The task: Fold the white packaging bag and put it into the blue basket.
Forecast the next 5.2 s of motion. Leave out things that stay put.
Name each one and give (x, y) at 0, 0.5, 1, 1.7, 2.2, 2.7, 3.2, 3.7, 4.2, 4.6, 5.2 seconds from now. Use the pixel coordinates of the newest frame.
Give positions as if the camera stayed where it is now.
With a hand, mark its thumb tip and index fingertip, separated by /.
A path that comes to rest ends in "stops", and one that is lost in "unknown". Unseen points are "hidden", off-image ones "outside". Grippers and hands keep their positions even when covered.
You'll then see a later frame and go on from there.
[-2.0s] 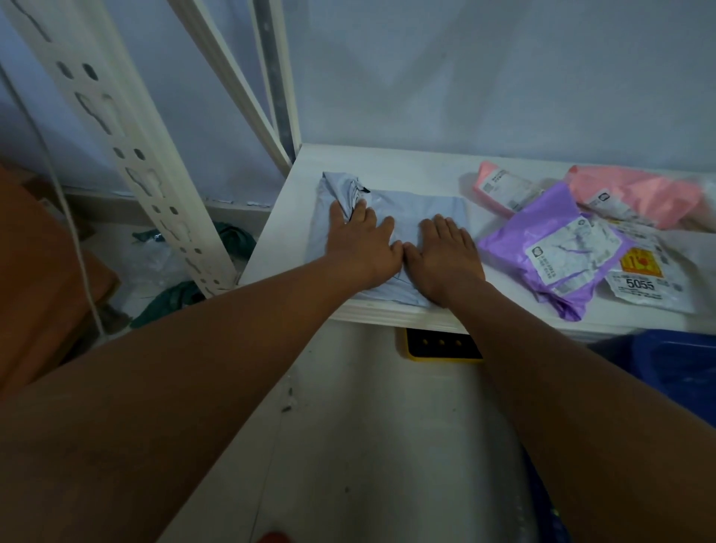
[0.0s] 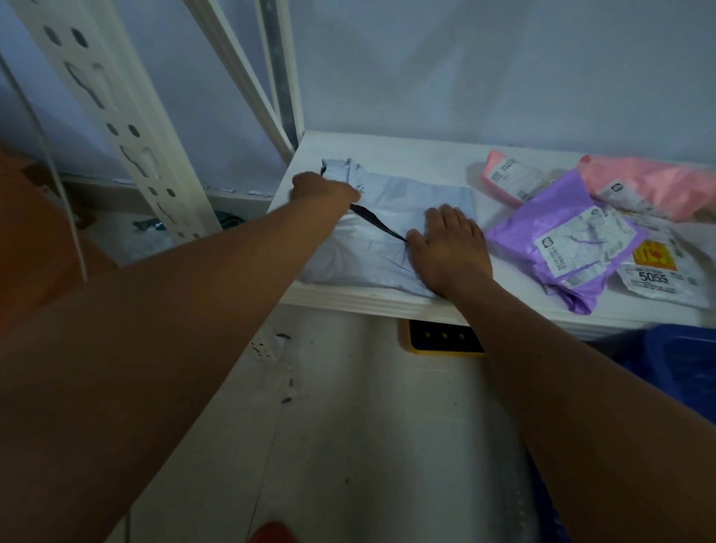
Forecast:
white packaging bag: (386, 232) (370, 219) (373, 230) (346, 233) (342, 255) (349, 265) (353, 254) (359, 242) outside outside outside
left hand: (362, 192)/(313, 185) (355, 161)/(340, 160) (303, 252)/(311, 234) (317, 219)/(240, 199) (319, 247)/(281, 198) (333, 224)/(291, 210) (309, 193)/(287, 206) (319, 172)/(279, 181) (580, 66)/(456, 119) outside outside
right hand: (417, 230)/(432, 213) (421, 218)/(423, 202) (455, 210)/(420, 223) (426, 221)/(422, 233) (412, 214)/(432, 206) (403, 243)/(405, 251) (428, 217)/(435, 246) (456, 205)/(462, 232) outside outside outside

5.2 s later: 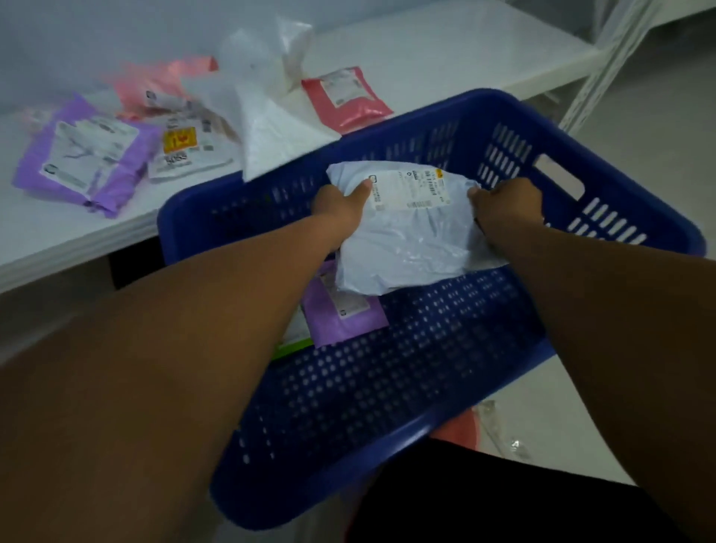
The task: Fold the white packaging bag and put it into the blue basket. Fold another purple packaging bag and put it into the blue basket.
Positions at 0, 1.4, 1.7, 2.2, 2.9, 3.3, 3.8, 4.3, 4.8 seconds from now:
white packaging bag: (412, 227) (416, 256) (408, 251) outside stops
purple packaging bag: (87, 157) (87, 157) (87, 157) (87, 157) (87, 157) (87, 157) (92, 159) (9, 189) outside
left hand: (368, 177)/(338, 191) (423, 292)/(400, 249) (423, 300)/(409, 269) (386, 261)/(388, 228) (121, 135)/(101, 65) (11, 184)/outside (8, 140)/(12, 138) outside outside
right hand: (475, 186)/(488, 210) (406, 252)/(412, 230) (415, 258)/(421, 238) (390, 215)/(409, 198) (192, 105)/(222, 80) (69, 141)/(88, 112) (79, 115)/(131, 105) (8, 146)/(58, 136) outside

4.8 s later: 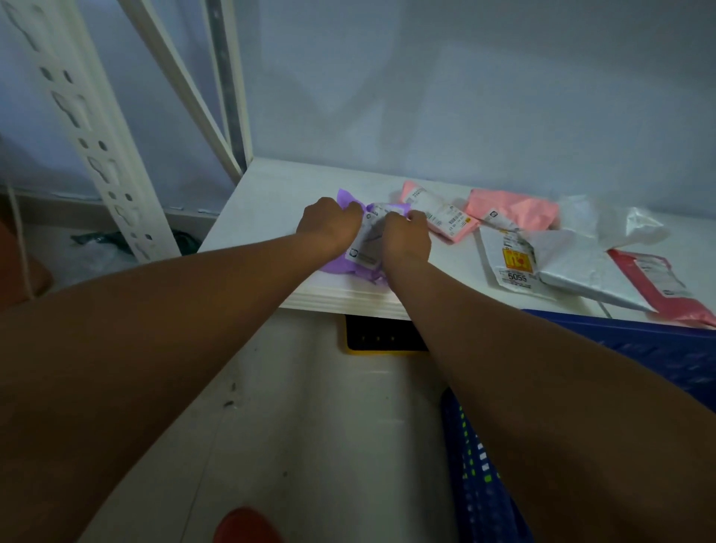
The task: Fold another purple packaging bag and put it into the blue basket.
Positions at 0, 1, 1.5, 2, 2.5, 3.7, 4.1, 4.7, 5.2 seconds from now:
left hand: (351, 203)/(341, 224) (353, 218)/(349, 213) (354, 220)/(348, 225) (354, 216)/(343, 194) (378, 203)/(377, 188) (364, 222)/(360, 197) (362, 223)/(357, 200) (359, 226)/(356, 206) (359, 227)/(356, 215)
right hand: (394, 220)/(400, 213) (399, 217)/(386, 221) (404, 220)/(403, 216) (381, 221)/(387, 206) (374, 224)/(393, 200) (373, 225)/(381, 204) (370, 229)/(379, 205) (368, 232)/(378, 210) (369, 235)/(376, 219)

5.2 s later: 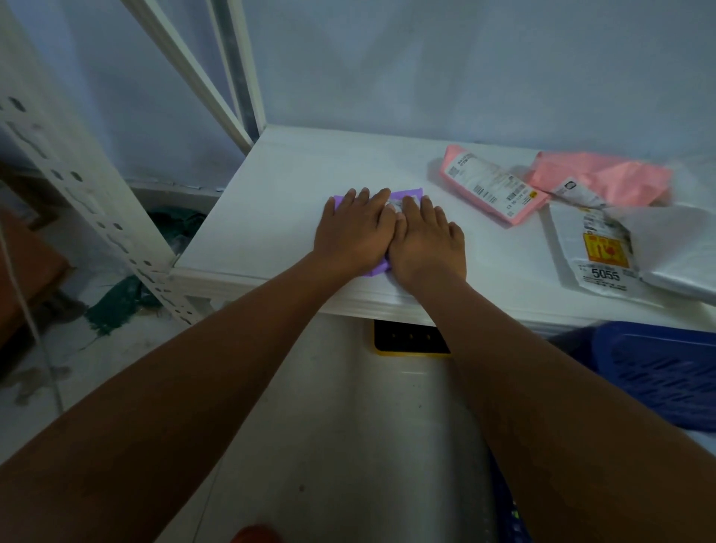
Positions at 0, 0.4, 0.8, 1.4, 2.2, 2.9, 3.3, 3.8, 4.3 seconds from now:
purple packaging bag: (385, 227) (380, 230) (373, 239) (364, 232) (350, 230) (345, 232) (357, 226) (353, 226) (346, 214)
left hand: (387, 207)/(384, 191) (389, 206)/(380, 203) (380, 198)/(341, 177) (367, 214)/(345, 187) (341, 203)/(338, 188) (349, 199)/(321, 176) (367, 194)/(369, 186) (351, 208)/(348, 194) (335, 175)/(322, 154)
right hand: (399, 218)/(409, 196) (402, 217)/(410, 199) (404, 216)/(401, 233) (390, 219)/(395, 201) (355, 195)/(368, 192) (361, 204)/(372, 194) (355, 219)/(366, 189) (366, 201)/(374, 194) (380, 188)/(404, 206)

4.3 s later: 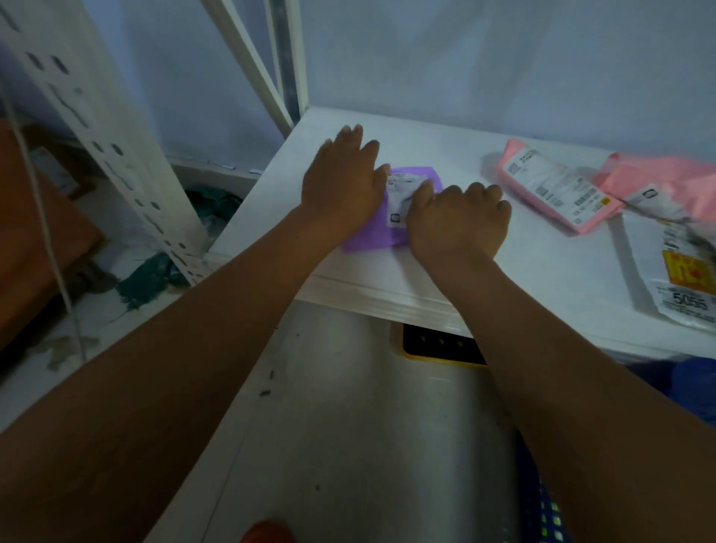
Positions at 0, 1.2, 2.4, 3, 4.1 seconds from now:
purple packaging bag: (392, 208) (392, 209) (392, 208) (405, 198) (390, 185)
left hand: (384, 164)/(370, 141) (404, 208)/(396, 182) (399, 209)/(384, 174) (377, 175)/(325, 178) (330, 160)/(333, 168)
right hand: (434, 183)/(456, 204) (412, 193)/(413, 199) (411, 190)/(414, 198) (443, 176)/(458, 184) (444, 180)/(443, 183)

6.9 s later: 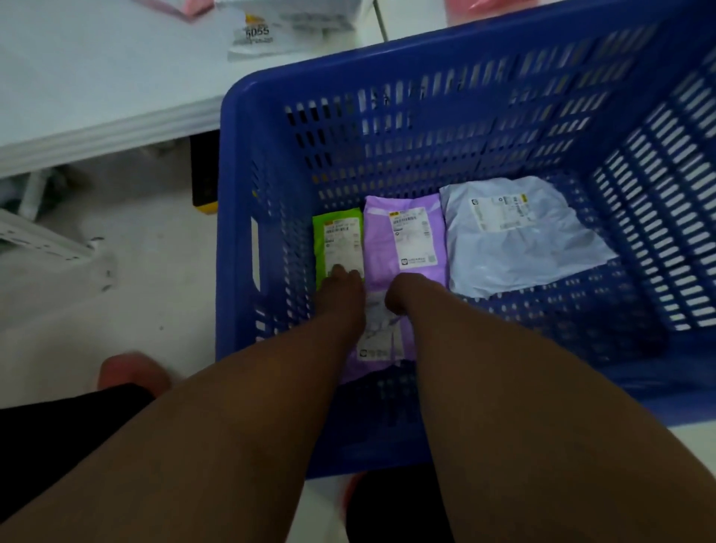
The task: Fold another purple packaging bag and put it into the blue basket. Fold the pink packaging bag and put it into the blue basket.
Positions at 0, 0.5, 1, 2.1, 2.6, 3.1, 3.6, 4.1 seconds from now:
purple packaging bag: (378, 336) (365, 343) (345, 346) hidden hidden hidden hidden hidden
small pink packaging bag with label: (179, 6) (179, 6) (179, 6) (179, 6) outside outside outside (161, 8)
left hand: (353, 313)/(350, 279) (380, 338)/(378, 301) (356, 207)/(352, 190) outside outside outside outside outside

